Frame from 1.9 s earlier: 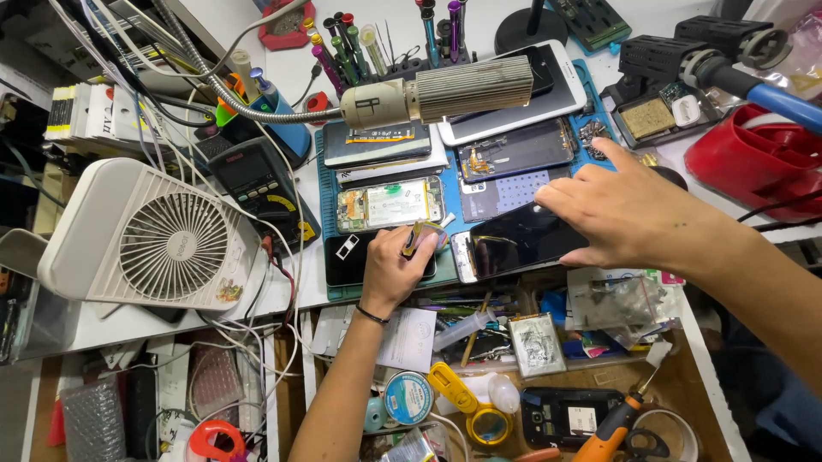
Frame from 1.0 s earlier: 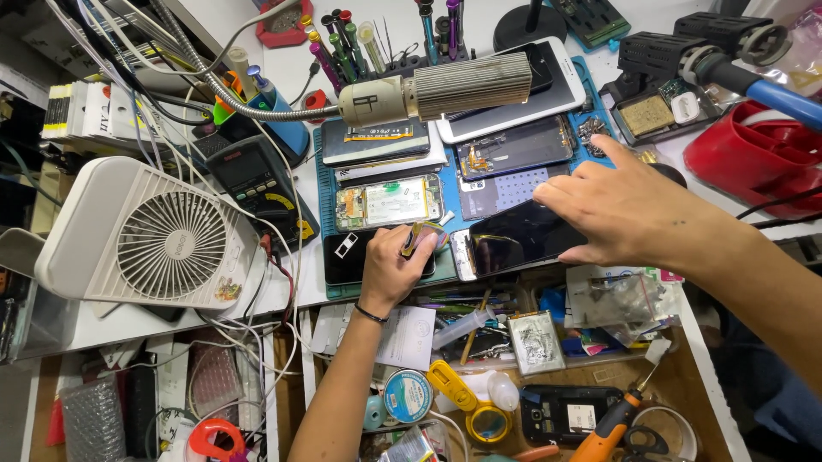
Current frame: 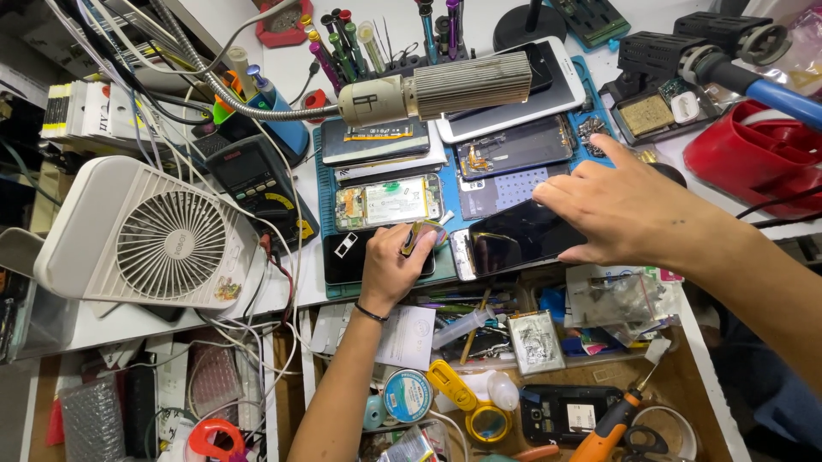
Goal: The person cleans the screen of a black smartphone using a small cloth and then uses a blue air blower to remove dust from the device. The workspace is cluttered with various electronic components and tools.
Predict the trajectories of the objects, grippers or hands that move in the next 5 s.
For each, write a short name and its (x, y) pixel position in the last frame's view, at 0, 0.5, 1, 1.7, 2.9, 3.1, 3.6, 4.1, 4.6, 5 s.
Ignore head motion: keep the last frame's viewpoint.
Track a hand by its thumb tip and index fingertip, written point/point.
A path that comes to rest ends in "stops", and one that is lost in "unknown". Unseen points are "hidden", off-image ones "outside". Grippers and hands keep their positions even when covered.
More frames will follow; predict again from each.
left hand: (433, 237)/(427, 248) (433, 237)/(421, 254) (433, 241)/(422, 258) (434, 244)/(415, 265) (436, 249)/(418, 269) (436, 248)/(422, 267) (434, 244)/(415, 265) (436, 249)/(419, 267) stops

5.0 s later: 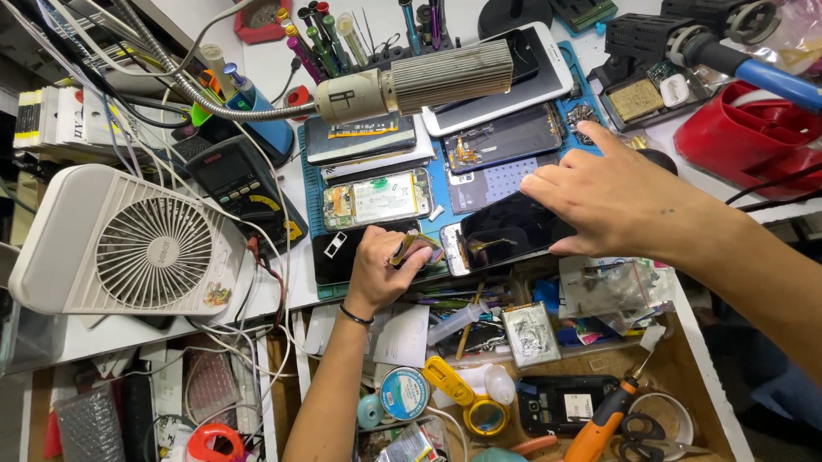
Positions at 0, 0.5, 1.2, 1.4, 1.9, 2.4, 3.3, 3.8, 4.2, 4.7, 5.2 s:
yellow and silver glue tube: (414, 249) (414, 251) (414, 254) (414, 255) (411, 257) (413, 263) (417, 272) (420, 276) (425, 277) (428, 277) (421, 275)
left hand: (427, 250)/(409, 268) (429, 254)/(410, 271) (431, 257)/(414, 273) (432, 260)/(415, 273) (428, 261)/(416, 274) (428, 265)/(425, 269) (431, 270)/(428, 268) (433, 274)/(428, 281) (437, 274)/(433, 280) (440, 275)/(434, 282) (435, 274)/(432, 275)

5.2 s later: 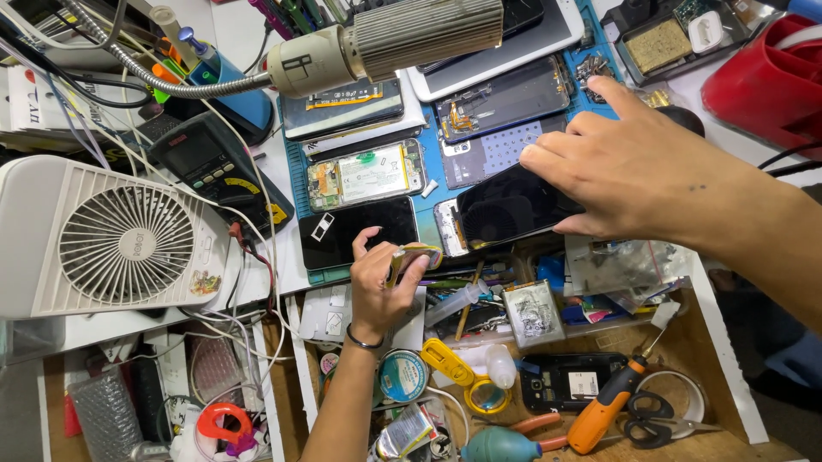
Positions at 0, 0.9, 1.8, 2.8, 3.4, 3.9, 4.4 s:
yellow and silver glue tube: (411, 259) (408, 258) (406, 255) (324, 257) (377, 214) (392, 213) (396, 212)
left hand: (426, 258)/(423, 258) (423, 256)/(420, 255) (422, 254)/(418, 251) (338, 265)/(358, 266) (390, 212)/(383, 204) (405, 207)/(403, 208) (405, 206)/(402, 205)

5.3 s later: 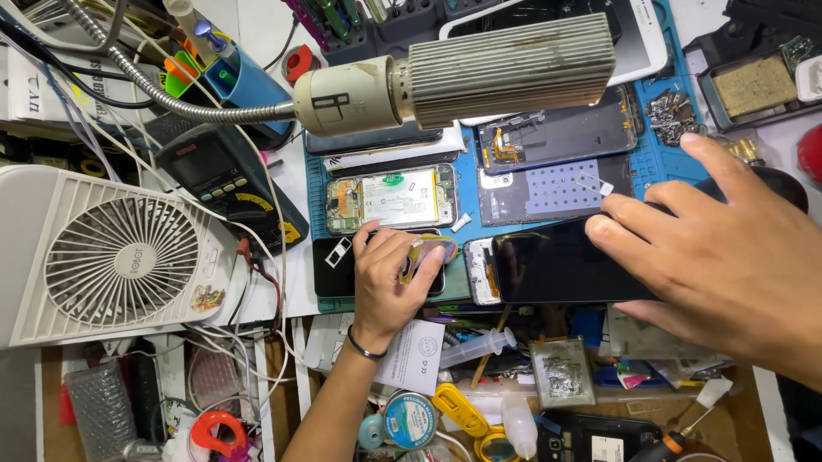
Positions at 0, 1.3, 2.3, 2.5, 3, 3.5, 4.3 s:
left hand: (440, 251)/(424, 264) (443, 256)/(422, 272) (443, 262)/(433, 265) (445, 263)/(435, 263) (445, 265)/(436, 263) stops

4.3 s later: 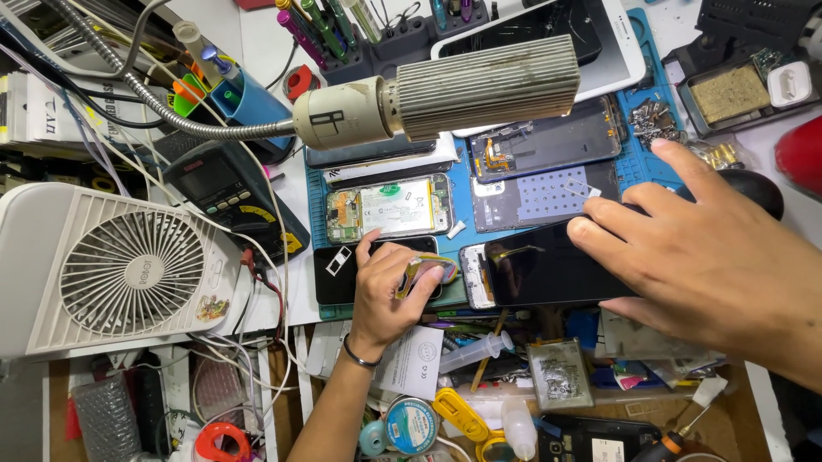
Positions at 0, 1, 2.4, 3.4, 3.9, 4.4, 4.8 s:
yellow and silver glue tube: (426, 273) (427, 278) (427, 277) (427, 275) (429, 283) (430, 286) (431, 290)
left hand: (439, 272)/(434, 272) (441, 277)/(442, 276) (441, 277)/(442, 272) (441, 274)/(441, 273) (444, 282)/(444, 279) (446, 288)/(444, 288) (447, 291)/(447, 289)

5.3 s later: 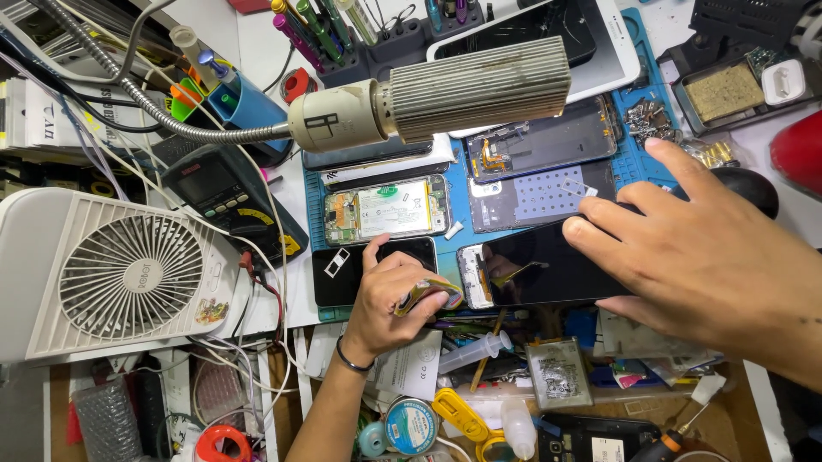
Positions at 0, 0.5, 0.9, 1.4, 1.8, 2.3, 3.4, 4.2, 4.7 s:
yellow and silver glue tube: (429, 294) (429, 303) (390, 326) (297, 432) (305, 446) hidden (343, 389) (335, 388) (325, 400)
left hand: (444, 295)/(445, 293) (445, 304)/(443, 308) (404, 340)/(417, 322) (280, 444)/(272, 436) (301, 448)/outside (279, 401)/(288, 415) (333, 397)/(319, 394) (327, 403)/(309, 373) (319, 404)/(290, 378)
right hand: (604, 311)/(580, 234) (601, 310)/(578, 233) (603, 314)/(582, 237) (606, 308)/(578, 223) (600, 295)/(571, 209) (600, 319)/(580, 229) stops

